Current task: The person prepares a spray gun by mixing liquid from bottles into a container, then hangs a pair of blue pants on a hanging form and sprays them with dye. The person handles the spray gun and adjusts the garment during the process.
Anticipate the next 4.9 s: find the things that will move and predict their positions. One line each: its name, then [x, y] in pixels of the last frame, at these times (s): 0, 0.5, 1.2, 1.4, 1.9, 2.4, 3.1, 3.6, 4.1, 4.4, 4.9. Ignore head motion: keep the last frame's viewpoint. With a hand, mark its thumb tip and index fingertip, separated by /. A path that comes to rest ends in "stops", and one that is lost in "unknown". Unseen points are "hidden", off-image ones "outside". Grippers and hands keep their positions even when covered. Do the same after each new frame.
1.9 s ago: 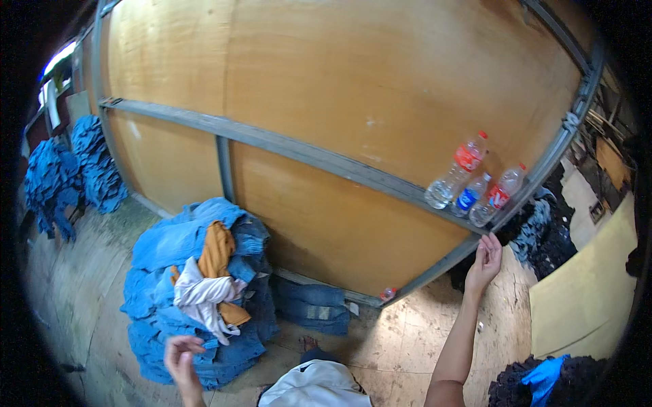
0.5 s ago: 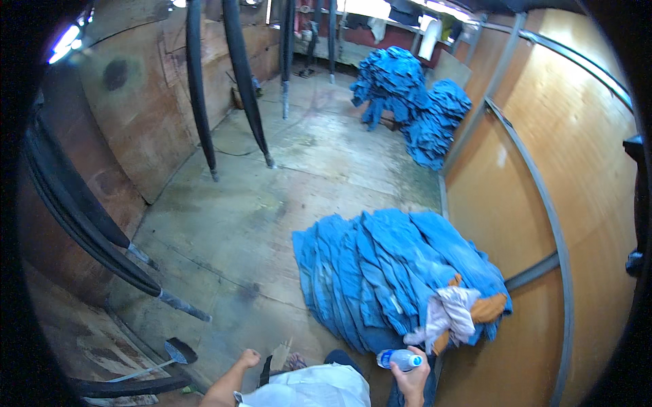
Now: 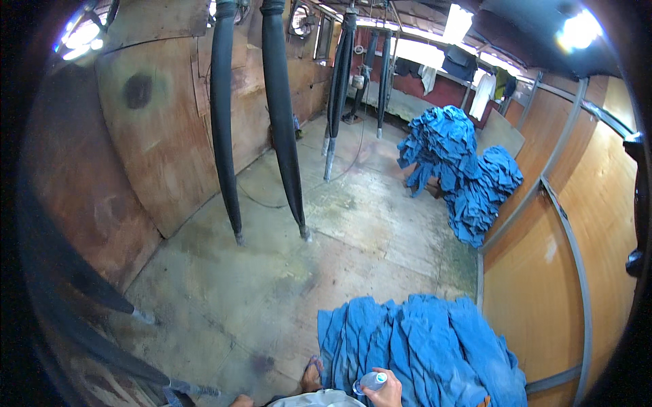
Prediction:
clear plastic bottle with blue label: [369, 384] [340, 235] [370, 170] [364, 152] [359, 116] [370, 75] [381, 56] [376, 52] [362, 60] [342, 76] [312, 85]
metal spray gun with hose: hidden [364, 71] [364, 71] [364, 71] [364, 71] [361, 72] [370, 75] [376, 78] [373, 85] [366, 83] [341, 72]
metal spray gun cup: hidden [357, 82] [357, 82] [357, 82] [357, 82] [357, 82] [366, 84] [372, 88] [372, 95] [365, 93] [337, 81]
white and blue bottle cap: [381, 379] [349, 224] [376, 161] [367, 143] [358, 108] [368, 67] [384, 49] [378, 47] [360, 54] [337, 70] [307, 80]
left hand: [253, 397]/[254, 401] [286, 284]/[286, 284] [373, 180]/[369, 177] [369, 162]/[361, 163] [365, 125]/[356, 125] [372, 83]/[361, 82] [382, 64]/[374, 62] [377, 59]/[372, 59] [364, 66]/[353, 64] [345, 81]/[335, 80] [315, 89]/[311, 90]
right hand: [366, 388]/[373, 374] [337, 246]/[342, 231] [400, 154]/[402, 153] [402, 123]/[402, 122] [383, 90]/[382, 88] [365, 78]/[364, 74] [367, 72]/[365, 72] [374, 80]/[372, 80] [374, 89]/[371, 88] [366, 86]/[364, 87] [342, 75]/[339, 74]

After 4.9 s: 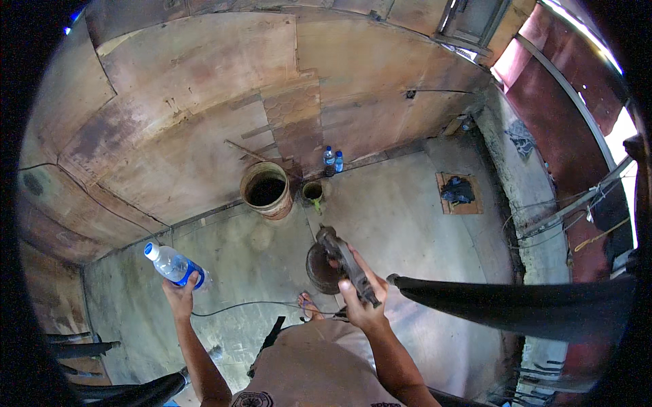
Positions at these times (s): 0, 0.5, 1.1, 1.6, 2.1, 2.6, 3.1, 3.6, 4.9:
clear plastic bottle with blue label: [176, 268] [220, 266] [294, 235] [298, 236] [299, 235] [294, 233] stops
metal spray gun with hose: [346, 265] [339, 127] [350, 86] [345, 96] [333, 131] [330, 161] stops
metal spray gun cup: [326, 268] [323, 162] [344, 116] [343, 128] [331, 158] [323, 179] stops
white and blue bottle cap: [152, 250] [206, 273] [288, 244] [294, 243] [295, 241] [290, 234] [295, 228] stops
left hand: [193, 275]/[182, 268] [238, 269]/[219, 264] [308, 236]/[287, 242] [309, 236]/[291, 244] [306, 233]/[295, 243] [299, 232]/[290, 237] [316, 219]/[325, 219] [336, 180]/[343, 181] [340, 182]/[344, 179]
right hand: [340, 281]/[350, 249] [349, 144]/[350, 150] [361, 96]/[358, 102] [357, 101]/[351, 110] [344, 133]/[340, 145] [343, 162]/[334, 168] [342, 166]/[339, 175] [341, 166]/[330, 171] [343, 165]/[331, 170]

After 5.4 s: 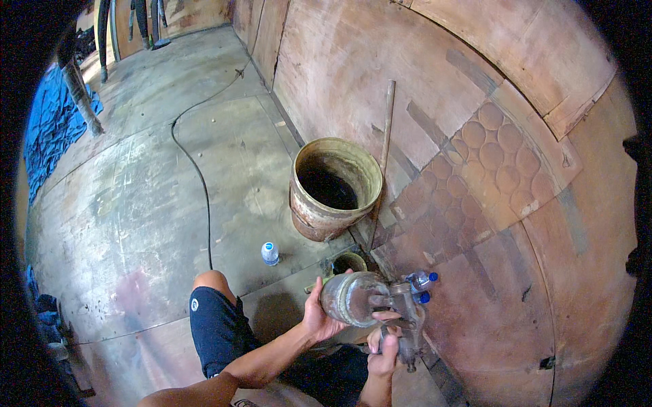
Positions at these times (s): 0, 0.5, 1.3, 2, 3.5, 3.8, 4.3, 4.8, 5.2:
metal spray gun with hose: [407, 321] [384, 331] [401, 290] [433, 276] [381, 214] [382, 214] [379, 219] [384, 222] [384, 222]
metal spray gun cup: [352, 299] [338, 312] [337, 290] [335, 277] [300, 252] [303, 248] [307, 233] [312, 196] [327, 177]
left hand: [316, 275]/[354, 272] [321, 288]/[350, 294] [323, 269]/[351, 277] [313, 260]/[337, 264] [276, 239]/[300, 241] [277, 235]/[302, 237] [282, 222]/[305, 224] [284, 185]/[308, 188] [318, 155]/[293, 154]
right hand: [389, 337]/[377, 321] [365, 342]/[379, 307] [423, 322]/[388, 279] [456, 299]/[440, 256] [368, 207]/[374, 218] [366, 207]/[372, 218] [367, 214]/[376, 220] [417, 225]/[419, 219] [430, 323]/[430, 317]

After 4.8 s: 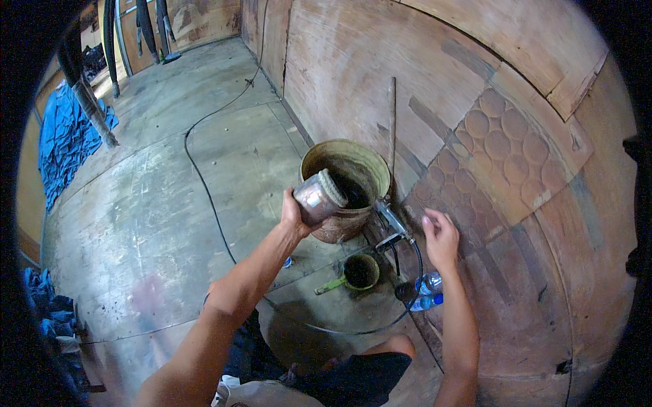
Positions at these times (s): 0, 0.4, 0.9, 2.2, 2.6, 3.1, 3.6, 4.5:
metal spray gun cup: [319, 196] [334, 176] [358, 174] [246, 220] stops
left hand: [291, 186]/[315, 189] [322, 155]/[300, 155] [373, 186]/[372, 152] [221, 222]/[245, 214] [222, 219]/[246, 213] stops
right hand: [424, 221]/[427, 214] [442, 323]/[442, 317] [403, 350]/[406, 344] [285, 250]/[291, 246] [283, 253]/[290, 248] [289, 253]/[291, 252] [287, 254]/[288, 253] [286, 257]/[283, 254]

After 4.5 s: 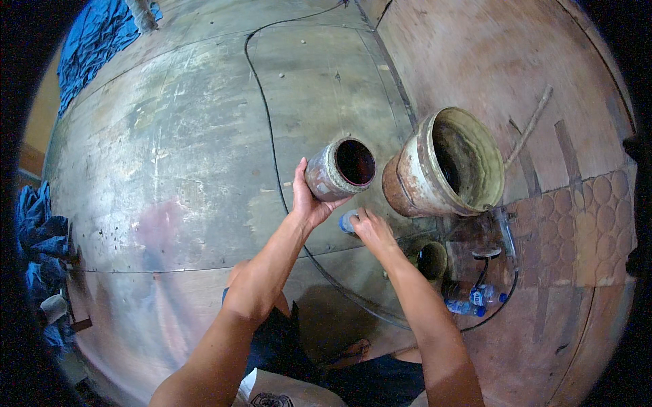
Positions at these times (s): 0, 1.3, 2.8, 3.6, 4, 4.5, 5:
clear plastic bottle with blue label: [349, 222] [352, 221] [416, 213] [428, 193] [430, 184] [428, 176] [430, 168]
metal spray gun cup: [340, 169] [342, 167] [361, 188] stops
white and blue bottle cap: [356, 218] hidden [346, 265] stops
left hand: [304, 158]/[336, 158] [305, 159]/[337, 159] [331, 164]/[361, 173] [336, 166]/[365, 174] unknown
right hand: [362, 225]/[359, 220] [364, 224]/[363, 214] [406, 228]/[423, 200] [415, 210]/[421, 179] [416, 199]/[419, 167] [412, 172]/[413, 159] [411, 162]/[412, 150]

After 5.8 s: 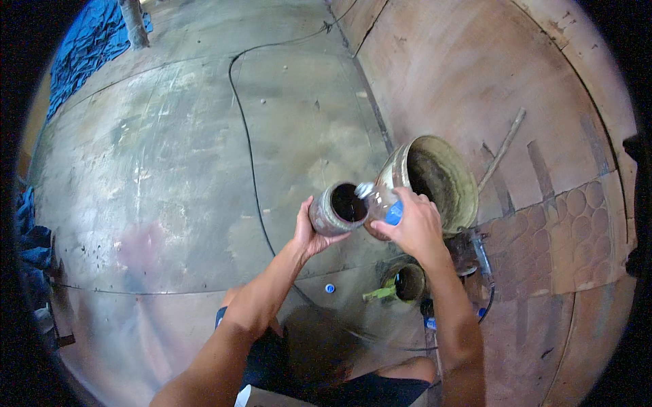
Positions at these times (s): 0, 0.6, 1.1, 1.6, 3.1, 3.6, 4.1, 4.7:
clear plastic bottle with blue label: [392, 211] [336, 259] [334, 261] [334, 261] [329, 260] [330, 261] [463, 380] [409, 356]
metal spray gun cup: [338, 209] [329, 201] [329, 201] [329, 200] [329, 201] [315, 196] [319, 192] [336, 201]
white and blue bottle cap: [330, 288] [330, 288] [330, 289] [353, 265] [343, 256] [354, 265] [477, 398] [426, 363]
left hand: [312, 196]/[339, 197] [301, 193]/[329, 190] [302, 193]/[329, 192] [303, 192]/[330, 190] [303, 193]/[328, 193] [297, 192]/[321, 191] [308, 189]/[333, 190] [327, 197]/[351, 199]
right hand: [380, 223]/[394, 194] [324, 265]/[346, 250] [326, 293]/[330, 282] [350, 271]/[353, 261] [340, 264]/[338, 260] [345, 267]/[351, 266] [472, 391]/[476, 391] [420, 357]/[425, 362]

